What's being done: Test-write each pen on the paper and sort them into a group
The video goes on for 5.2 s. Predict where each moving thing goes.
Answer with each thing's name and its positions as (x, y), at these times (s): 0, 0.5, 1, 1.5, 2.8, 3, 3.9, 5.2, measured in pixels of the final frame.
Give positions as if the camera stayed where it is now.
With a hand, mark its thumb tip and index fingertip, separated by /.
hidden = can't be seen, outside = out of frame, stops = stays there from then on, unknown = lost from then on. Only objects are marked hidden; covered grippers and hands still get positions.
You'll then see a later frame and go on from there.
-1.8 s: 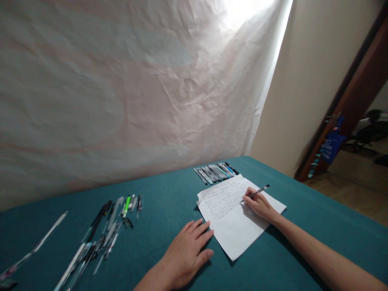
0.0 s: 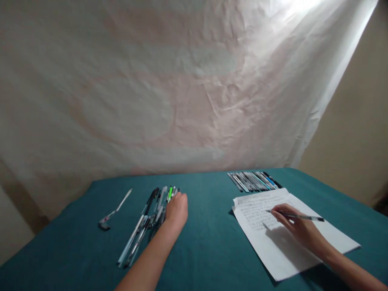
black ballpoint pen: (295, 216) (225, 227) (227, 229) (228, 232) (230, 236) (230, 236) (219, 220) (233, 182)
black pen cap: (183, 203) (189, 201) (195, 198) (204, 201) (214, 211) (214, 211) (205, 207) (228, 176)
left hand: (185, 202)/(187, 203) (175, 203)/(174, 205) (198, 201)/(198, 199) (202, 197)/(202, 198) (212, 204)/(212, 208) (212, 204)/(212, 207) (200, 200)/(201, 202) (203, 202)/(202, 200)
right hand: (274, 216)/(273, 215) (219, 230)/(211, 219) (220, 228)/(215, 222) (224, 233)/(214, 222) (225, 230)/(212, 221) (225, 230)/(212, 222) (222, 228)/(215, 219) (238, 182)/(237, 182)

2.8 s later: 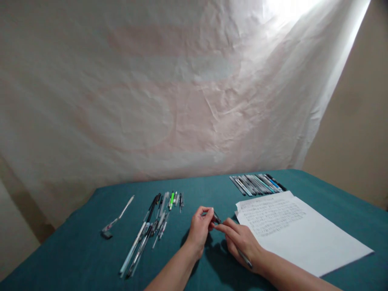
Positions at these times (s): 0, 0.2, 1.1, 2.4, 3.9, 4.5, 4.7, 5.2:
black ballpoint pen: (234, 243) (234, 243) (222, 226) (236, 185) stops
black pen cap: (216, 217) (216, 217) (207, 212) (231, 180) stops
clear retractable pen barrel: (182, 200) (182, 200) (182, 200) (182, 200) hidden hidden (209, 222) (215, 223)
thin black ink refill: (180, 204) (180, 204) (180, 204) (180, 204) (182, 208) (194, 215) (199, 217) (212, 224)
left hand: (214, 210)/(214, 213) (214, 210)/(214, 213) (202, 206)/(203, 208) (205, 208)/(204, 206) (203, 212)/(207, 211) (197, 207)/(201, 208) (198, 206)/(201, 206) (209, 219)/(210, 210)
right hand: (228, 236)/(215, 228) (228, 237)/(215, 228) (225, 235)/(217, 225) (241, 185)/(240, 186) (181, 204)/(180, 206) (204, 217)/(203, 219) (211, 226)/(210, 227) (220, 217)/(213, 217)

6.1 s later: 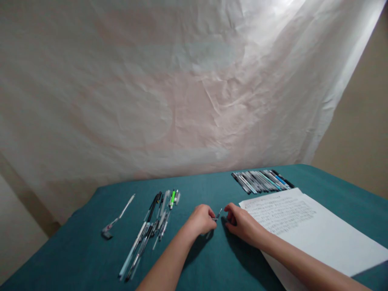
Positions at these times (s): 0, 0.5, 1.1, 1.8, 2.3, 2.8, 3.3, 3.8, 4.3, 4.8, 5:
clear retractable pen barrel: (224, 223) (224, 225) (227, 232) (227, 231) (231, 229) (232, 229) (232, 227) hidden hidden hidden hidden
thin black ink refill: (217, 217) (210, 206) (210, 201) (218, 208) (217, 208) (216, 208) (215, 209) (215, 210) (214, 215) (215, 216) (214, 212)
left hand: (212, 226)/(216, 221) (213, 206)/(212, 204) (212, 201)/(210, 199) (210, 198)/(212, 200) (204, 195)/(204, 197) (205, 195)/(204, 197) (205, 197)/(205, 198) (208, 200)/(208, 201) (208, 208)/(207, 209) (211, 211)/(211, 209) (196, 193)/(197, 196)
right hand: (229, 224)/(225, 214) (224, 223)/(220, 219) (222, 220)/(218, 218) (223, 216)/(219, 212) (223, 217)/(220, 215) (223, 218)/(219, 216) (223, 219)/(219, 217) (223, 219)/(220, 218) stops

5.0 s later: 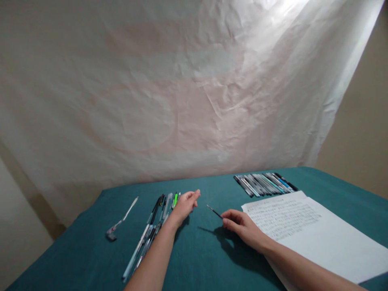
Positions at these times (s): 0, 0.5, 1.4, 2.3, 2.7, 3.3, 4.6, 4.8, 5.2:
translucent pen grip section: hidden hidden (200, 193) (205, 197) (213, 201) (214, 202) (218, 206) stops
left hand: (199, 195)/(199, 198) (182, 204)/(180, 204) (205, 196)/(206, 197) (211, 201)/(211, 200) (219, 207)/(219, 206) (220, 206)/(222, 207) (214, 201)/(219, 202) stops
right hand: (224, 221)/(221, 222) (225, 219)/(220, 221) (224, 219)/(220, 220) (226, 217)/(221, 217) (226, 216)/(222, 216) (226, 215)/(221, 214) (226, 217)/(229, 216) (227, 213)/(226, 223) (226, 215)/(227, 221)

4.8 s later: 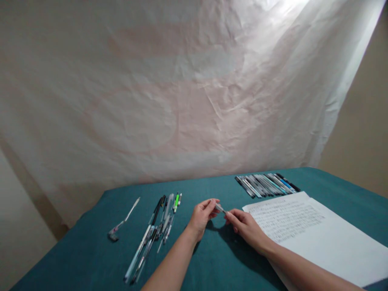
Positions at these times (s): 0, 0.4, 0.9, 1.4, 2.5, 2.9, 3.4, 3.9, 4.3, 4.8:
clear retractable pen barrel: (229, 216) (230, 216) (229, 216) (229, 216) (229, 216) (231, 216) (229, 216) (227, 204) stops
translucent pen grip section: (219, 207) (219, 207) (219, 207) (218, 207) (218, 206) (218, 207) (218, 206) (208, 200) stops
left hand: (215, 202)/(220, 202) (215, 201)/(219, 202) (214, 201)/(218, 202) (213, 200)/(217, 201) (214, 201)/(218, 202) (214, 201)/(218, 201) (215, 201)/(219, 202) (202, 198)/(204, 197) stops
right hand: (228, 214)/(228, 224) (227, 216)/(229, 222) (228, 213)/(227, 222) (226, 217)/(226, 225) (228, 216)/(228, 224) (227, 217)/(229, 220) (227, 217)/(229, 226) (235, 207)/(226, 201) (237, 205)/(228, 201) (238, 205)/(230, 201)

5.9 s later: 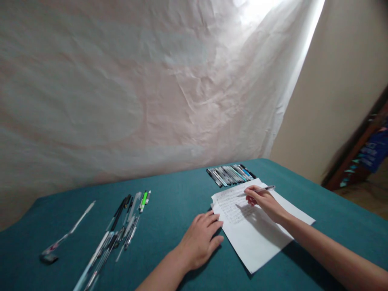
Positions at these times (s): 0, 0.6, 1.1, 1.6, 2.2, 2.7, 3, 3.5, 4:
clear retractable pen barrel: (267, 188) (287, 196) (288, 195) (286, 196) (286, 195) (287, 195) (288, 196) (287, 196) (293, 198)
translucent pen grip section: (249, 193) (264, 199) (267, 205) (266, 205) (265, 205) (266, 206) (266, 206) (266, 206) (266, 201)
right hand: (246, 190)/(245, 194) (263, 199)/(261, 202) (264, 203)/(267, 208) (264, 203)/(267, 208) (263, 203)/(267, 208) (264, 204)/(267, 208) (264, 203)/(267, 208) (264, 204)/(267, 208) (264, 201)/(264, 202)

